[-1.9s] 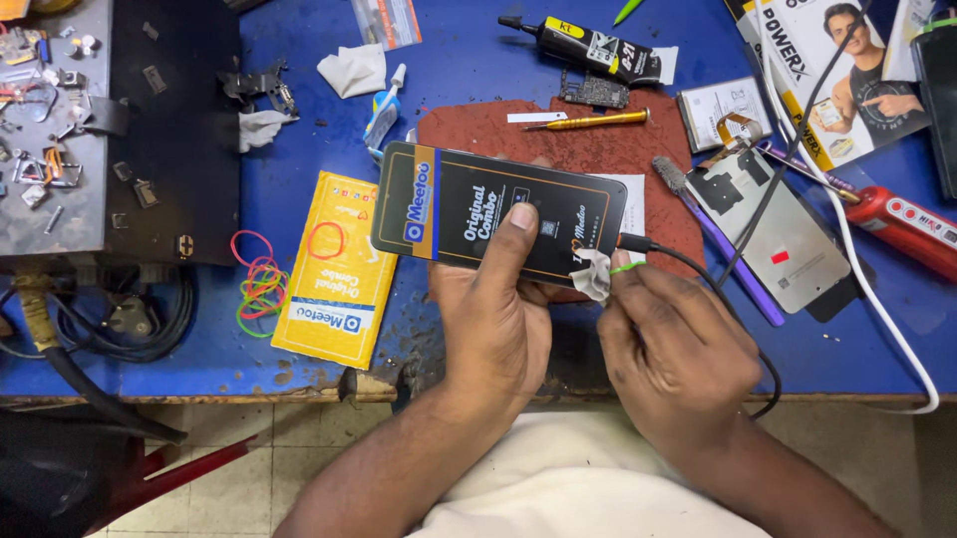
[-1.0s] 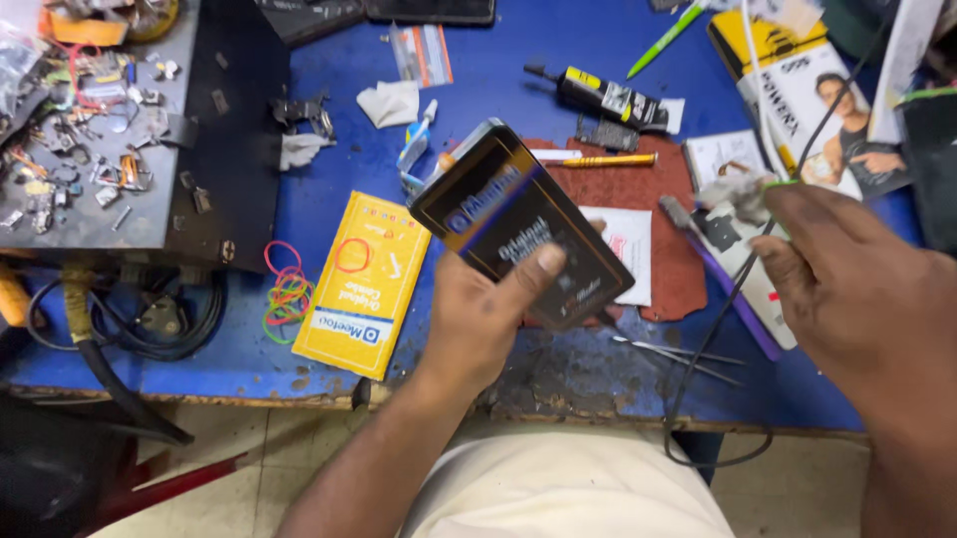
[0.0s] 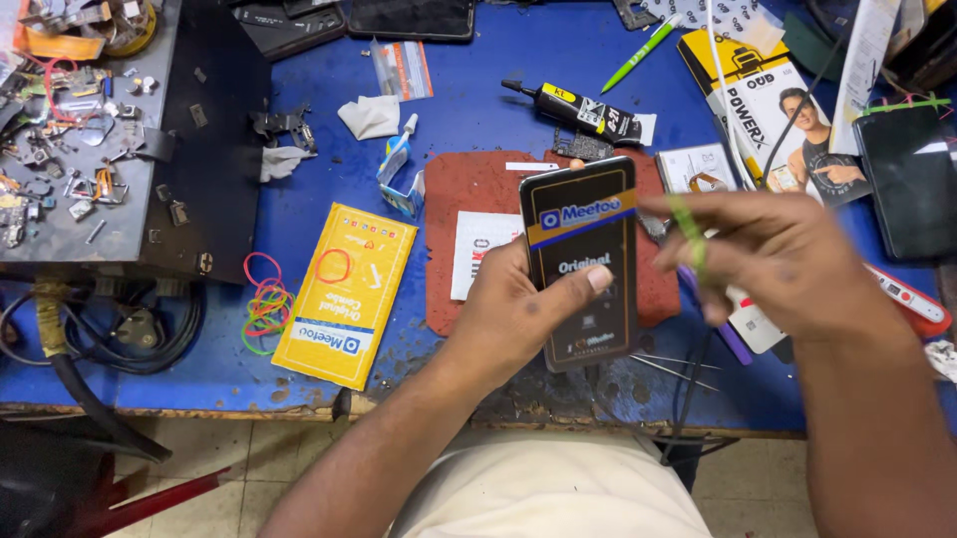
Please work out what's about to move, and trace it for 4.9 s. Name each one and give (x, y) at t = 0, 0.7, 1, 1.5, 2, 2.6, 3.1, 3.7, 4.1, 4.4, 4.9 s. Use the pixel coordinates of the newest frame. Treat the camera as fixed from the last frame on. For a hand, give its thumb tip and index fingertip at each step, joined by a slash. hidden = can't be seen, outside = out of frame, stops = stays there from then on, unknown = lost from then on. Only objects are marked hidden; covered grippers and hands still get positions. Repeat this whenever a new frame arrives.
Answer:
smartphone with Meetoo screen film: (580, 263) (569, 243) (476, 149) (481, 167) (467, 179) (506, 215) (570, 265) (585, 277) (618, 301) (621, 307) (605, 297)
green rubber band: (686, 232) (614, 244) (535, 188) (552, 217) (535, 235) (546, 237) (599, 264) (612, 271) (651, 289) (643, 309) (629, 299)
crumpled grey-white wiping cloth: (575, 164) (512, 193) stops
black charging cable: (673, 426) (674, 438) (629, 374) (631, 374) (623, 375) (645, 426) (608, 419) (618, 421) (636, 421) stops
left hand: (600, 278)/(605, 251) (597, 262)/(591, 218) (479, 151)/(492, 107) (452, 165)/(478, 118) (444, 166)/(484, 131) (503, 237)/(552, 197) (586, 290)/(591, 241) (599, 299)/(605, 253) (628, 330)/(635, 223) (630, 326)/(635, 226) (616, 312)/(610, 239)
right hand: (692, 247)/(670, 200) (615, 337)/(599, 255) (688, 360)/(693, 391) (856, 419)/(818, 463) (751, 408)/(737, 429) (699, 322)/(663, 250) (627, 319)/(619, 255) (635, 320)/(623, 263) (690, 271)/(674, 229) (662, 275)/(655, 243) (652, 277)/(659, 237)

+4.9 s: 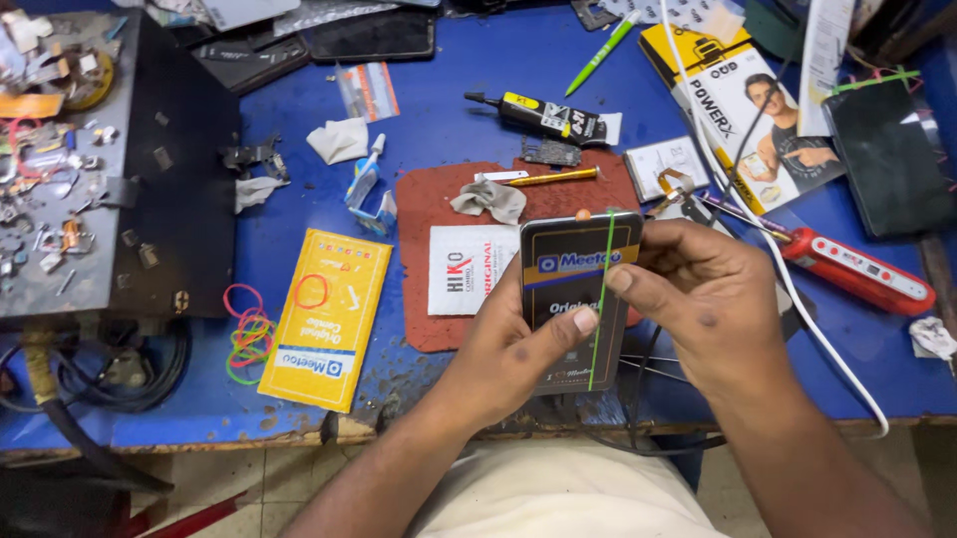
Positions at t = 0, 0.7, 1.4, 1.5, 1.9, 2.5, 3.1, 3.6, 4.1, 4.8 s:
smartphone with Meetoo screen film: (577, 302) (573, 318) (523, 277) (524, 279) (530, 282) (533, 277) (545, 261) (587, 294) (567, 304) (555, 362)
green rubber band: (601, 302) (596, 316) (543, 269) (546, 272) (556, 271) (559, 267) (571, 253) (604, 287) (587, 300) (576, 345)
pink-red rubber band: (311, 291) (311, 291) (311, 291) (311, 291) (311, 291) (311, 291) (311, 291) (311, 291) (379, 294) (489, 299)
black charging cable: (636, 418) (636, 418) (636, 418) (636, 418) (636, 418) (636, 418) (636, 418) hidden hidden (611, 472)
left hand: (586, 316)/(578, 244) (544, 279)/(549, 247) (462, 245)/(464, 212) (465, 244)/(467, 211) (476, 240)/(477, 205) (481, 231)/(487, 198) (518, 266)/(502, 216) (487, 309)/(472, 265) (320, 315)/(309, 319) (468, 284)/(471, 289)
right hand: (622, 278)/(626, 238) (620, 282)/(621, 257) (579, 322)/(598, 260) (579, 322)/(593, 265) (586, 316)/(606, 256) (577, 339)/(594, 264) (579, 354)/(578, 272) (577, 342)/(577, 266) (561, 326)/(562, 255) (560, 382)/(541, 304)

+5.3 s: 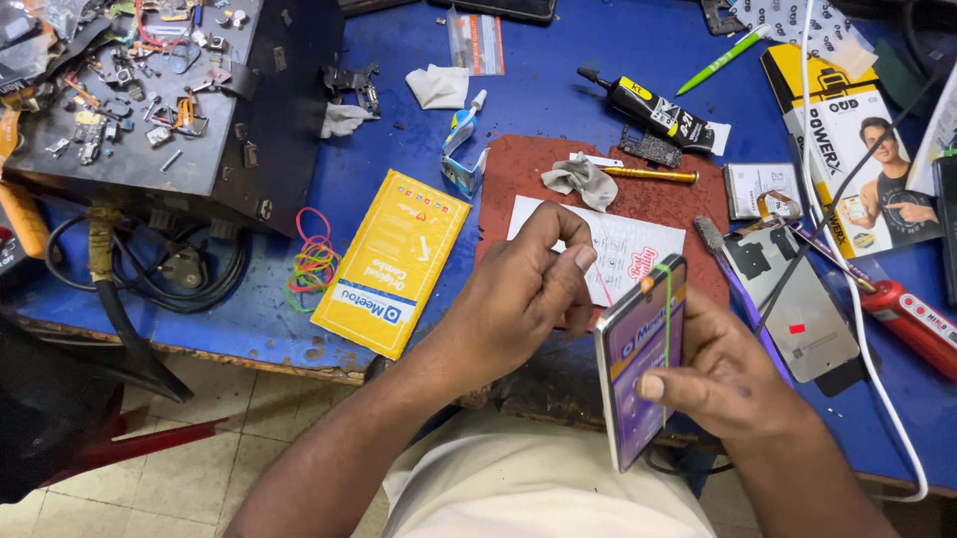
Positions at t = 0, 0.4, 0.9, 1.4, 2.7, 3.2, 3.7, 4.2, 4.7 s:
smartphone with Meetoo screen film: (641, 360) (653, 299) (868, 203) (645, 422) (680, 276) (690, 265) (651, 278) (657, 247) (619, 223)
green rubber band: (667, 344) (676, 296) (886, 225) hidden (685, 303) (721, 262) (676, 276) (684, 246) (647, 221)
pink-red rubber band: (601, 284) (613, 310) (625, 337) (626, 413) (652, 260) (657, 270) (616, 283) (626, 248) (589, 229)
black charging cable: (673, 466) (668, 430) (663, 384) hidden (681, 423) (713, 429) (683, 445) (676, 399) (675, 372)
left hand: (586, 251)/(580, 257) (629, 289)/(616, 277) (605, 343)/(604, 344) (621, 289)/(617, 297) (579, 297)/(593, 282) (668, 151)/(683, 142) (647, 114)/(651, 163) (640, 281)/(628, 232) (614, 265)/(592, 217)
right hand: (648, 381)/(626, 297) (641, 298)/(656, 229) (865, 234)/(869, 189) (643, 425)/(657, 407) (686, 289)/(708, 261) (679, 272)/(688, 213) (640, 281)/(639, 232) (672, 280)/(694, 196) (665, 332)/(724, 249)

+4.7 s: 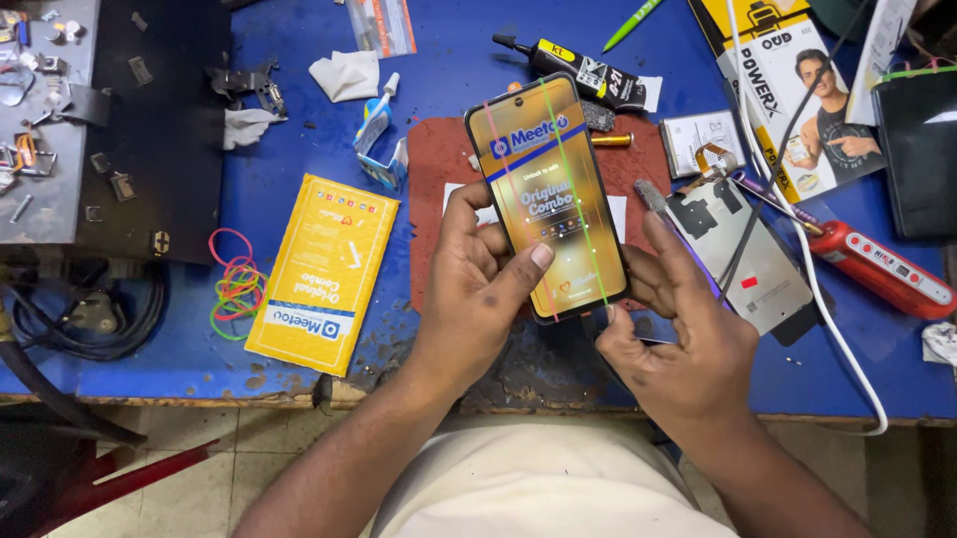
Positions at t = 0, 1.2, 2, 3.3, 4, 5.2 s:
smartphone with Meetoo screen film: (546, 197) (576, 236) (526, 266) (506, 252) (561, 273) (521, 246)
green rubber band: (576, 191) (605, 233) (556, 258) (536, 246) (590, 271) (553, 238)
pink-red rubber band: (519, 206) (548, 242) (503, 275) (479, 264) (528, 278) (497, 257)
black charging cable: (636, 339) hidden (578, 400) (557, 411) (602, 437) (570, 399)
left hand: (545, 245)/(519, 193) (519, 242)/(546, 214) (411, 201)/(558, 169) (387, 178)/(549, 167) (466, 183)/(601, 191) (413, 183)/(557, 164)
right hand: (611, 307)/(659, 213) (614, 302)/(597, 234) (592, 345)/(555, 277) (595, 342)/(593, 308) (593, 328)/(588, 254) (571, 354)/(565, 308)

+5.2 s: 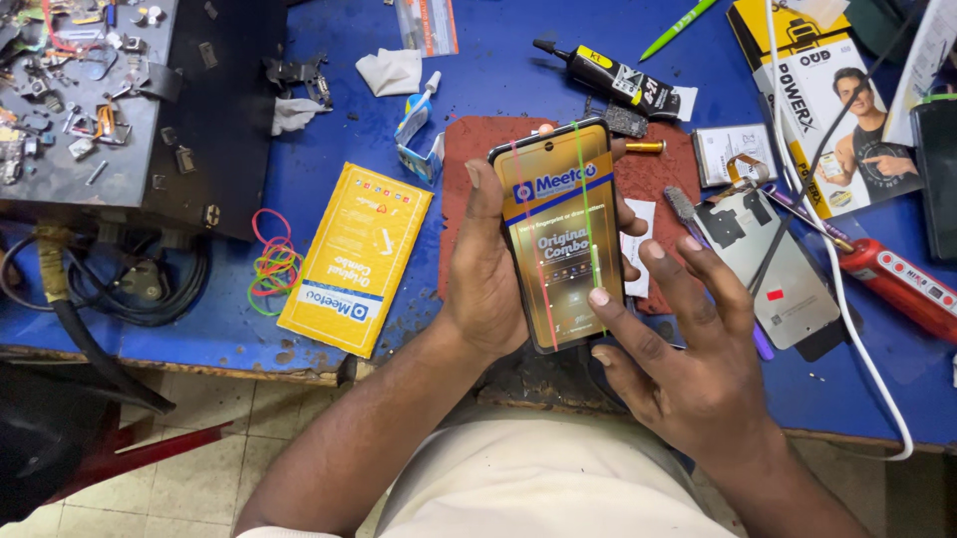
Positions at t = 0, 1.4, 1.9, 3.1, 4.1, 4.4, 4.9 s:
smartphone with Meetoo screen film: (558, 236) (630, 226) (660, 155) (667, 177) (725, 173) (747, 166) (738, 174)
green rubber band: (589, 230) (664, 225) (694, 154) (699, 175) (759, 176) (779, 169) (769, 176)
pink-red rubber band: (534, 245) (599, 231) (627, 159) (636, 180) (694, 173) (710, 164) (701, 172)
black charging cable: (598, 386) (645, 401) (675, 366) (670, 358) (706, 371) stops
left hand: (460, 169)/(597, 160) (550, 127)/(689, 134) (565, 66)/(684, 61) (579, 138)/(664, 112) (571, 137)/(664, 129) (581, 138)/(671, 134) (595, 155)/(671, 155)
right hand: (596, 349)/(595, 302) (691, 301)/(621, 226) (700, 220)/(648, 174) (753, 206)/(652, 182) (755, 211)/(720, 168) (731, 252)/(743, 155) (773, 207)/(726, 170)

